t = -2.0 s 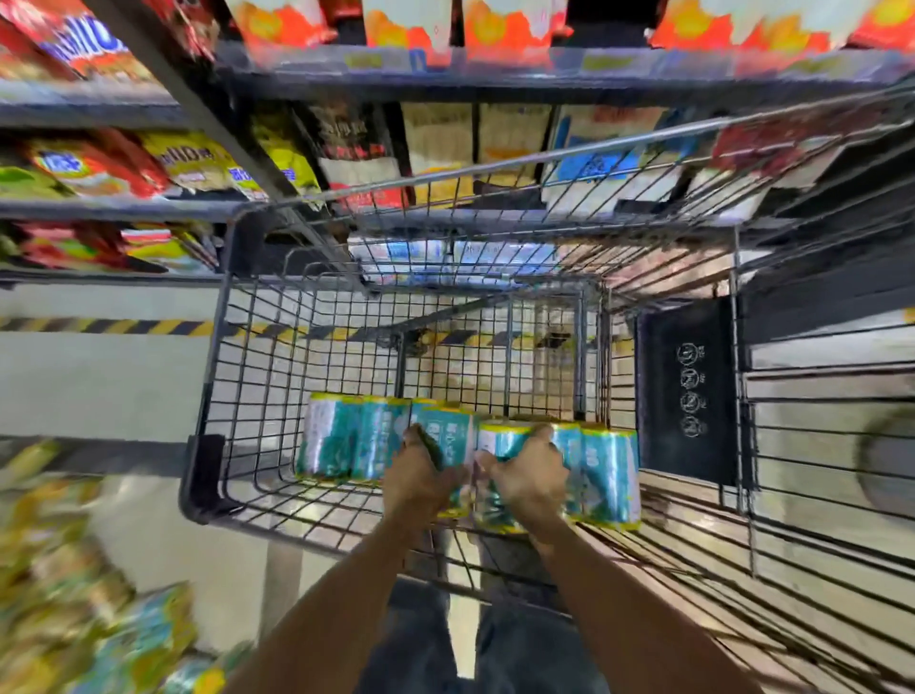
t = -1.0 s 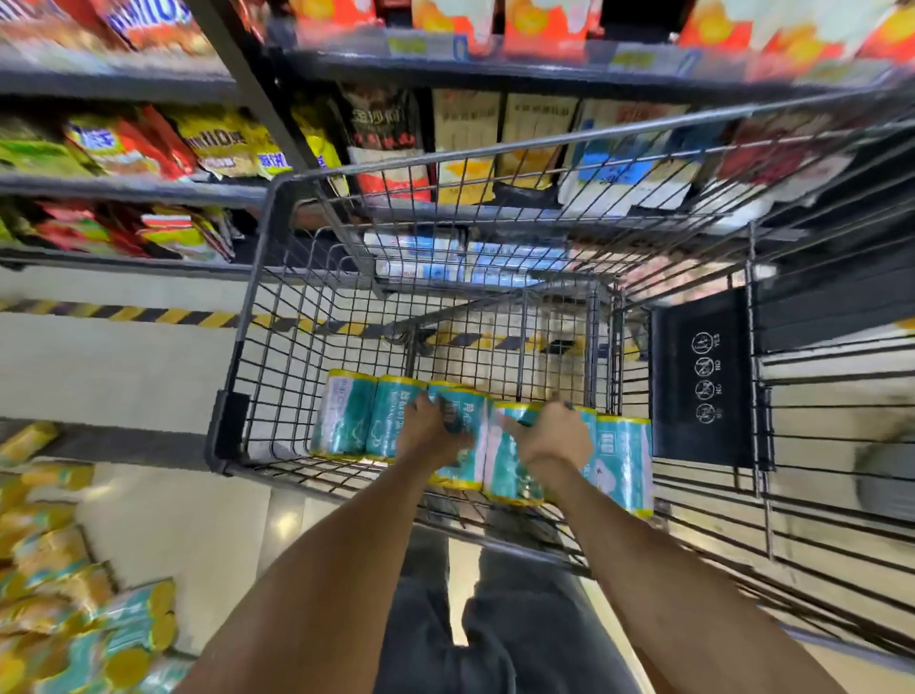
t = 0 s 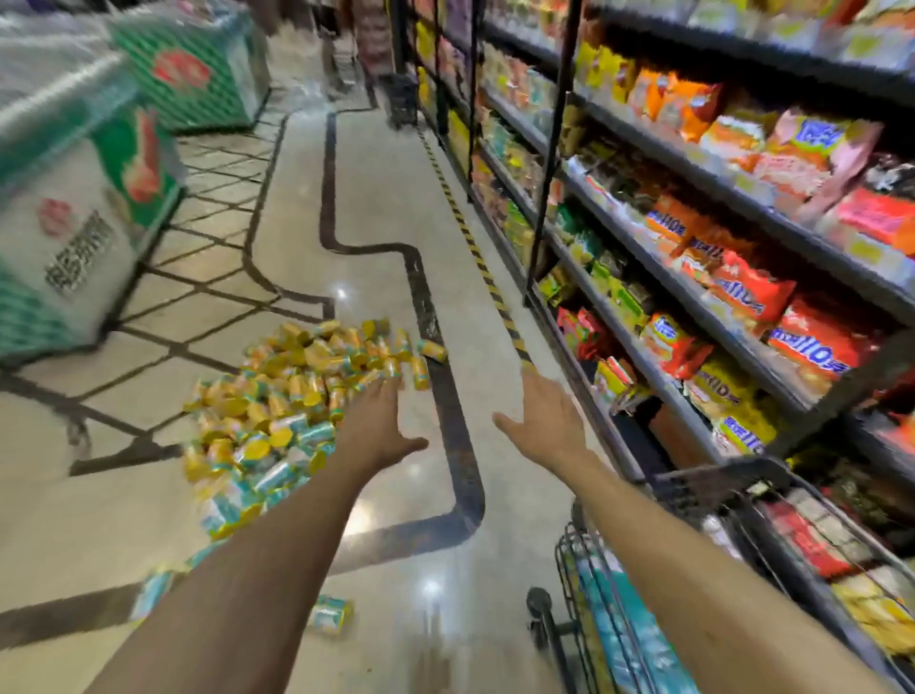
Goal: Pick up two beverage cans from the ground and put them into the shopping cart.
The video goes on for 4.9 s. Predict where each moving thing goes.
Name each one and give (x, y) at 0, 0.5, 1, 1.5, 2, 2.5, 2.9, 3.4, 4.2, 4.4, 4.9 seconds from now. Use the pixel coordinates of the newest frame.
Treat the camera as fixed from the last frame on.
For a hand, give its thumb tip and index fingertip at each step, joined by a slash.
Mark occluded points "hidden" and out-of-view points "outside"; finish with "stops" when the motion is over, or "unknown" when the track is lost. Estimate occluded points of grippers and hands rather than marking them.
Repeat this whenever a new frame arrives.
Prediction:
teal can with yellow ends: hidden hidden (316, 466) (316, 466) (316, 466) (304, 464) (301, 425) (255, 304) (378, 154) (463, 144) (678, 210)
teal can with yellow ends: hidden (352, 452) (352, 452) (352, 452) (352, 452) (351, 449) (338, 417) (291, 293) (420, 157) (503, 158) (718, 240)
left hand: (430, 432)/(396, 365) (273, 414)/(223, 363) (279, 336)/(226, 313) (265, 335)/(223, 335) (308, 424)/(274, 433) (316, 448)/(297, 464) (311, 413)/(289, 421) (269, 296)/(236, 296) (395, 155)/(367, 148) (480, 148)/(454, 135) (701, 228)/(687, 202)
right hand: (492, 405)/(527, 358) (324, 375)/(349, 339) (309, 317)/(321, 297) (290, 320)/(305, 308) (326, 417)/(339, 411) (337, 447)/(358, 434) (325, 413)/(345, 404) (279, 290)/(304, 282) (409, 148)/(445, 143) (491, 148)/(531, 152) (724, 224)/(794, 252)

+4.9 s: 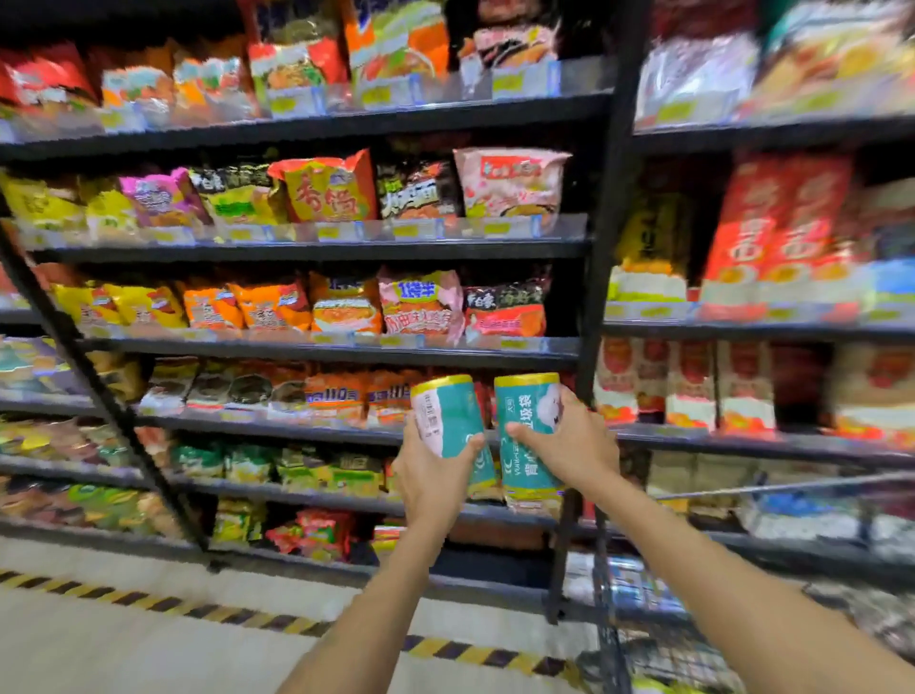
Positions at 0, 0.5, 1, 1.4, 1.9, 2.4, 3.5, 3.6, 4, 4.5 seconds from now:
teal can with yellow ends: (453, 429) (698, 510) (736, 622) (691, 687) outside outside hidden hidden hidden hidden
teal can with yellow ends: (530, 436) (791, 548) (819, 654) outside outside outside hidden hidden hidden hidden
left hand: (492, 431)/(435, 410) (733, 522)/(660, 471) (759, 637)/(687, 594) outside/(658, 680) outside/(656, 688) (700, 649)/(636, 598) unknown
right hand: (512, 418)/(558, 397) (749, 518)/(808, 505) (773, 632)/(814, 625) outside outside (720, 619)/(729, 587) outside outside outside outside

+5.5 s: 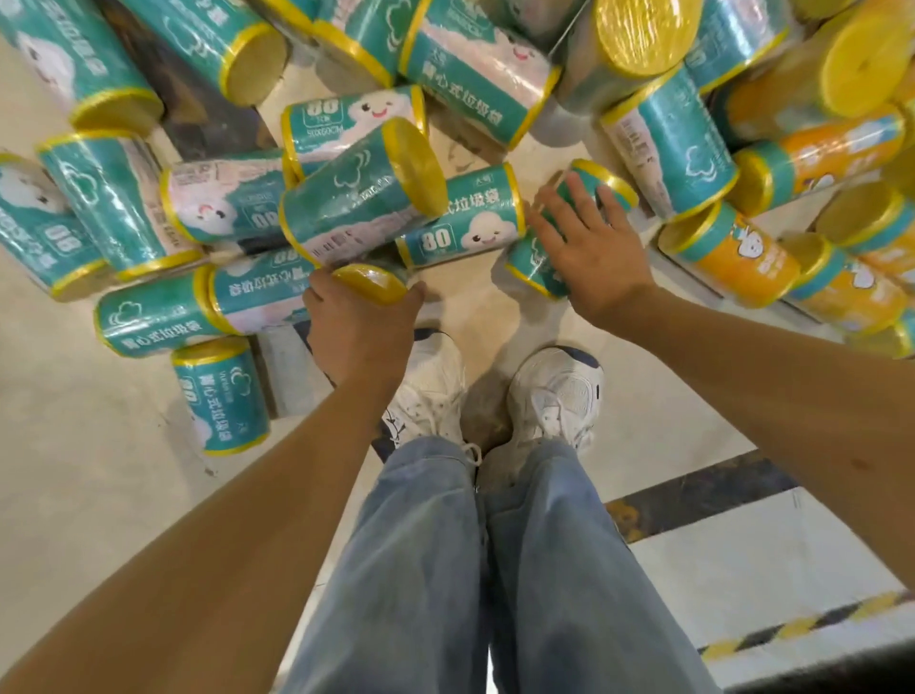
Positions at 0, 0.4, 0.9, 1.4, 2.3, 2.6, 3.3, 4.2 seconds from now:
teal can with yellow ends: (367, 286) (366, 286) hidden hidden hidden hidden hidden outside
teal can with yellow ends: (569, 229) (575, 235) hidden hidden hidden hidden hidden outside
right hand: (573, 263)/(542, 192) (568, 293)/(555, 203) unknown

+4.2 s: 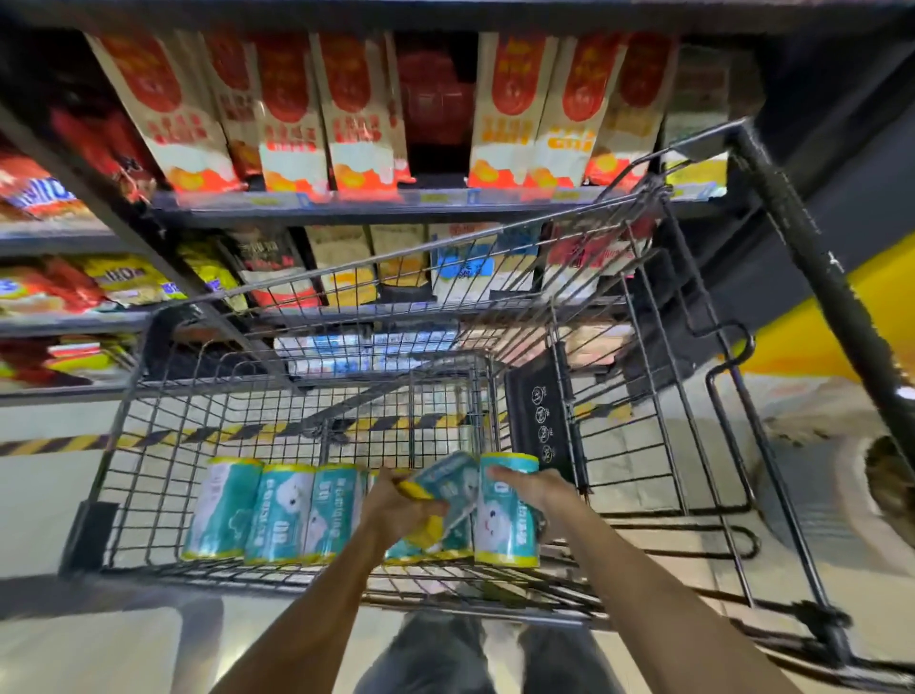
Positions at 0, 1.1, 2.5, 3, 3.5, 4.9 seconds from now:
teal can with yellow ends: (439, 495) (466, 507) hidden hidden hidden hidden
teal can with yellow ends: (506, 509) (522, 520) hidden hidden hidden hidden
left hand: (457, 513)/(417, 491) (478, 525)/(461, 516) outside outside outside outside
right hand: (480, 472)/(509, 494) (501, 488)/(527, 507) outside outside outside outside

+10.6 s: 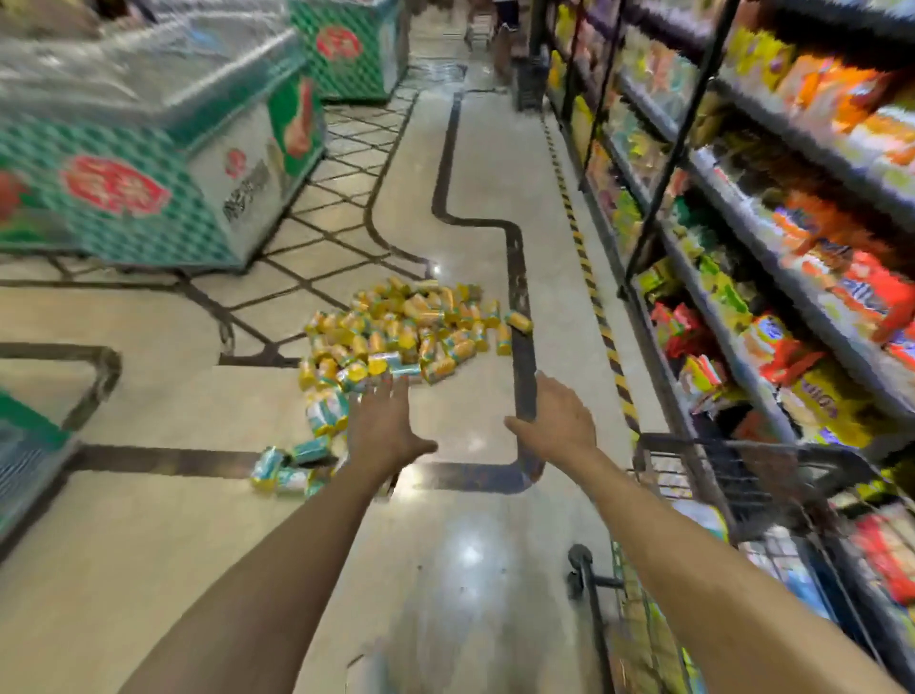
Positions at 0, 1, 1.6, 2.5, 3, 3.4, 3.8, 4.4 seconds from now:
teal can with yellow ends: hidden (357, 472) (357, 472) (352, 468) (340, 382) (313, 256) (317, 156) (432, 177)
teal can with yellow ends: hidden (378, 465) (378, 465) (381, 457) (370, 368) (350, 236) (343, 140) (455, 180)
left hand: (439, 439)/(402, 366) (309, 362)/(277, 334) (345, 406)/(323, 388) (357, 464)/(338, 454) (347, 370)/(327, 365) (321, 245)/(296, 238) (322, 147)/(300, 140) (422, 166)/(412, 157)
right hand: (503, 410)/(539, 365) (331, 344)/(357, 316) (364, 400)/(387, 387) (372, 455)/(402, 450) (357, 369)/(389, 360) (337, 242)/(371, 227) (330, 146)/(372, 125) (443, 175)/(503, 161)

